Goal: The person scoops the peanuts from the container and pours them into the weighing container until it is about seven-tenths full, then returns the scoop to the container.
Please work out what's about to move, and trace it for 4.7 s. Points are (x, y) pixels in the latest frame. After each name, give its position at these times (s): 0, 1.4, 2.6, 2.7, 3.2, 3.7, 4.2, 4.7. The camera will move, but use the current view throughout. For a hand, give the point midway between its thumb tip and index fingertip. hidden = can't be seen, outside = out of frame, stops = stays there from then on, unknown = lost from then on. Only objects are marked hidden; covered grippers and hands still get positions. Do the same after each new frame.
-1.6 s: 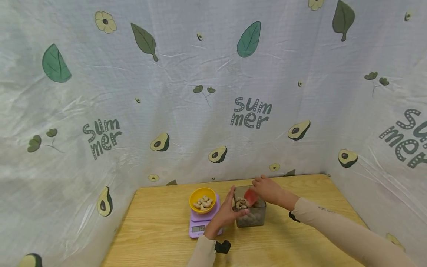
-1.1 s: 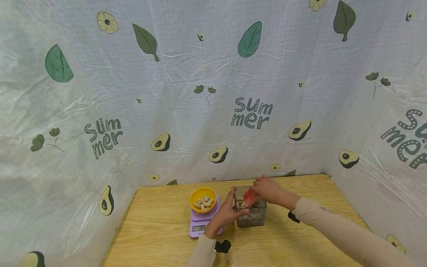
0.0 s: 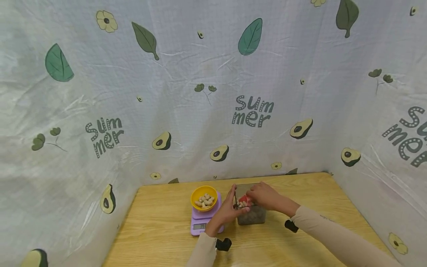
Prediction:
pink plastic scoop: (246, 200) (252, 191) (241, 180) (238, 181) (223, 185) (212, 188) (210, 190) (213, 185)
left hand: (238, 195) (239, 195) (215, 185) (211, 185) (200, 192) (197, 196) stops
right hand: (247, 200) (256, 189) (245, 181) (242, 181) (227, 184) (216, 187) (213, 187) (216, 181)

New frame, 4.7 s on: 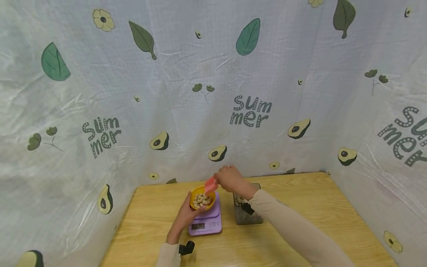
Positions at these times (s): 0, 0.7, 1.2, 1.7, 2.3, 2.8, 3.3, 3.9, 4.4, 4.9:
pink plastic scoop: (211, 185) (227, 184) (242, 184) (249, 190) (252, 194) (250, 195) (248, 196) (244, 196) (245, 191) (248, 195)
left hand: (195, 198) (196, 194) (210, 189) (227, 192) (237, 193) stops
right hand: (214, 182) (232, 184) (249, 184) (255, 187) (257, 189) (251, 190) (251, 191) (246, 194) (249, 190) (253, 193)

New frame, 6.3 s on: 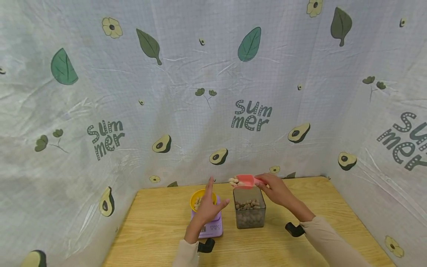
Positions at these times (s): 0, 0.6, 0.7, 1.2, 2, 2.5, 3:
pink plastic scoop: (246, 182) (227, 185) (224, 186) (216, 194) (221, 189) (234, 186) (249, 189)
left hand: (217, 187) (197, 193) (196, 195) (196, 202) (196, 203) (195, 199) (201, 196)
right hand: (251, 182) (232, 185) (228, 185) (219, 191) (225, 187) (240, 186) (256, 190)

